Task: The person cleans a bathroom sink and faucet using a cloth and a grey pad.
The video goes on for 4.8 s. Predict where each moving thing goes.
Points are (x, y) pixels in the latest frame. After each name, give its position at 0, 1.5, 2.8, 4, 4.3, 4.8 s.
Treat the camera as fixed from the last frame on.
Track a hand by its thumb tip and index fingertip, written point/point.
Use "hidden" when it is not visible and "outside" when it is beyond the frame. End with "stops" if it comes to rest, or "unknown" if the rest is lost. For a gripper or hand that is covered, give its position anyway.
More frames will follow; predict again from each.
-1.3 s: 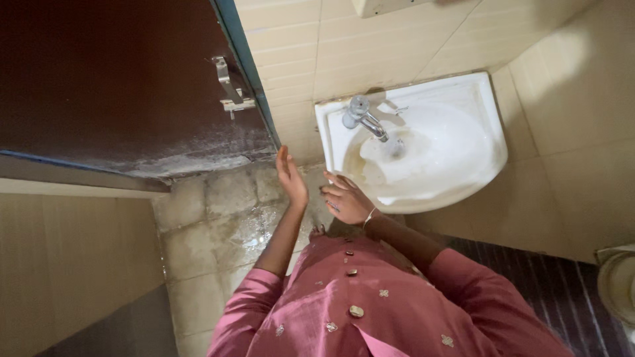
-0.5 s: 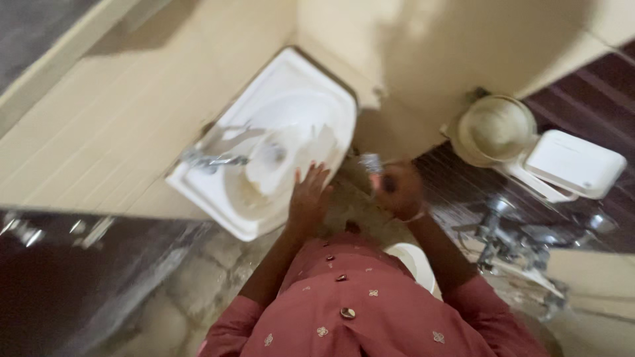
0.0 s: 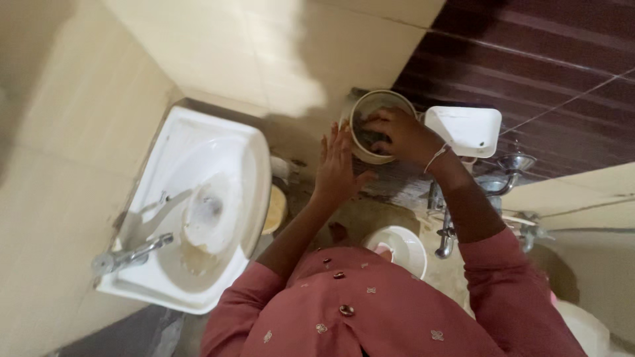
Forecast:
grey scrubbing pad: (370, 134) (259, 145) (241, 151) (174, 238) (154, 264) (122, 253)
left hand: (377, 174)/(345, 127) (279, 205)/(265, 187) (151, 267)/(124, 271) (141, 278)/(118, 276) (141, 278)/(133, 267) (133, 280)/(139, 268)
right hand: (374, 148)/(364, 126) (275, 145)/(265, 138) (230, 164)/(223, 156) (229, 239)/(213, 225) (187, 271)/(162, 264) (154, 266)/(128, 256)

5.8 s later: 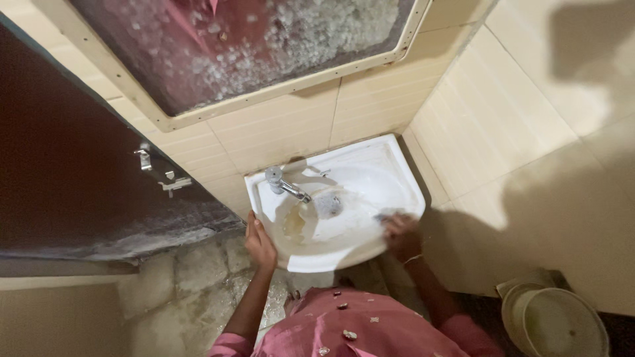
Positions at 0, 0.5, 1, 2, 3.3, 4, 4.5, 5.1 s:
grey scrubbing pad: (385, 218) (400, 203) (392, 179) (367, 142) (382, 139) (390, 160) (387, 143) (363, 153)
left hand: (257, 222)/(252, 212) (262, 223)/(253, 215) (265, 221)/(251, 214) (279, 215)/(251, 212) (282, 216)/(250, 214) stops
right hand: (382, 238)/(374, 231) (400, 225)/(397, 210) (396, 189)/(392, 176) (361, 147)/(363, 141) (393, 140)/(388, 135) (406, 162)/(399, 158) (398, 145)/(394, 141) (373, 153)/(368, 151)

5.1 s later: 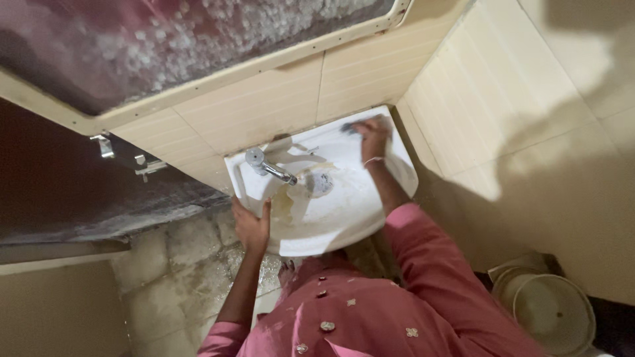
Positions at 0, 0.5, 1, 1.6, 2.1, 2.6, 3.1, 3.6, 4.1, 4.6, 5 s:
grey scrubbing pad: (351, 128) (369, 119) (376, 112) (377, 114) (377, 112) (381, 123) (420, 177) (389, 104) (405, 187) (399, 171) (315, 242)
right hand: (362, 128)/(358, 126) (377, 121)/(377, 120) (381, 120)/(383, 119) (382, 118)/(385, 120) (383, 116)/(383, 118) (386, 126)/(390, 126) (414, 185)/(419, 175) (388, 113)/(392, 109) (402, 197)/(408, 182) (405, 180)/(400, 169) (327, 238)/(319, 231)

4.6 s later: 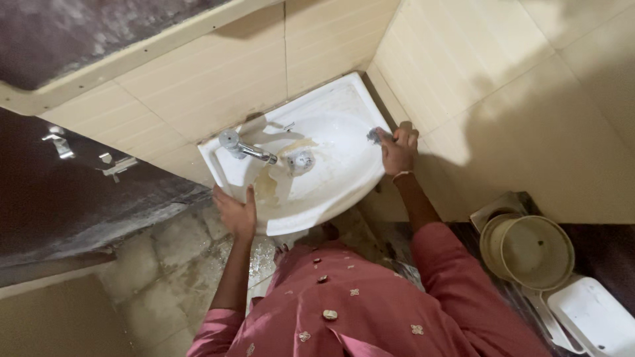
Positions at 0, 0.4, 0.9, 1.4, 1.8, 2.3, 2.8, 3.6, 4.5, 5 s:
grey scrubbing pad: (376, 136) (302, 218) (265, 222) (287, 200) (338, 156) (324, 184) (203, 162) hidden hidden hidden
left hand: (250, 187)/(212, 184) (245, 190)/(209, 188) (234, 200)/(217, 193) (230, 202)/(218, 194) (231, 204)/(219, 196) (220, 209)/(220, 195) (171, 242)/(189, 222) (195, 241)/(199, 232) (196, 248)/(197, 241) (192, 248)/(193, 242)
right hand: (383, 144)/(376, 134) (313, 212)/(304, 207) (284, 221)/(270, 215) (291, 189)/(298, 180) (325, 149)/(329, 144) (321, 190)/(316, 191) (215, 171)/(206, 159) (237, 206)/(233, 197) (228, 183)/(225, 179) (239, 186)/(236, 180)

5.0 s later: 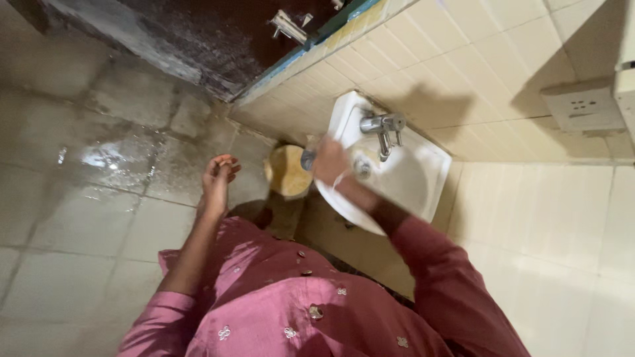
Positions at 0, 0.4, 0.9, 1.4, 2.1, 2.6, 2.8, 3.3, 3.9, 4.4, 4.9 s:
grey scrubbing pad: hidden (325, 127) (338, 232) (328, 235) (403, 245) (425, 229) (439, 213) (379, 200) (368, 198) (337, 201) (330, 204)
left hand: (228, 163)/(230, 158) (225, 158)/(228, 153) (272, 170)/(273, 163) (333, 186)/(349, 173) (345, 187)/(352, 168) (349, 190)/(355, 171) (344, 189)/(351, 172) (339, 190)/(345, 177) (341, 189)/(346, 180) stops
right hand: (317, 159)/(316, 151) (332, 124)/(336, 123) (336, 236)/(335, 230) (332, 243)/(333, 234) (398, 240)/(405, 234) (418, 233)/(429, 231) (435, 222)/(448, 213) (367, 206)/(364, 202) (359, 203)/(360, 204) (343, 205)/(344, 207) (345, 205)/(343, 208)

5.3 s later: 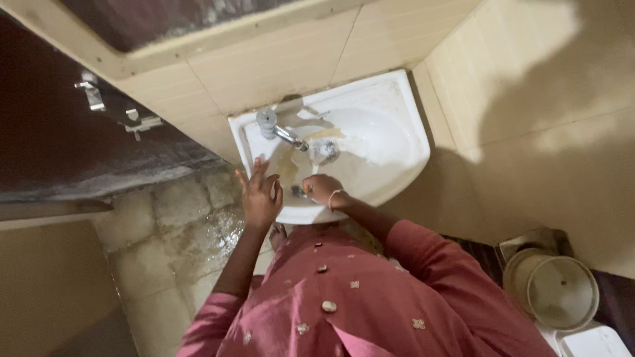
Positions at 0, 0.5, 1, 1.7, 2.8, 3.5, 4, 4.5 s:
grey scrubbing pad: (299, 191) (342, 182) (342, 176) (365, 149) (346, 140) (332, 176) (334, 181) (335, 173)
left hand: (279, 186)/(280, 179) (330, 189)/(332, 182) (340, 178)/(336, 176) (352, 156)/(352, 156) (343, 161)/(340, 159) (334, 174)/(340, 167) (336, 177)/(329, 177) (334, 175)/(336, 169)
right hand: (312, 191)/(314, 191) (367, 166)/(365, 163) (392, 157)/(390, 153) (397, 156)/(396, 140) stops

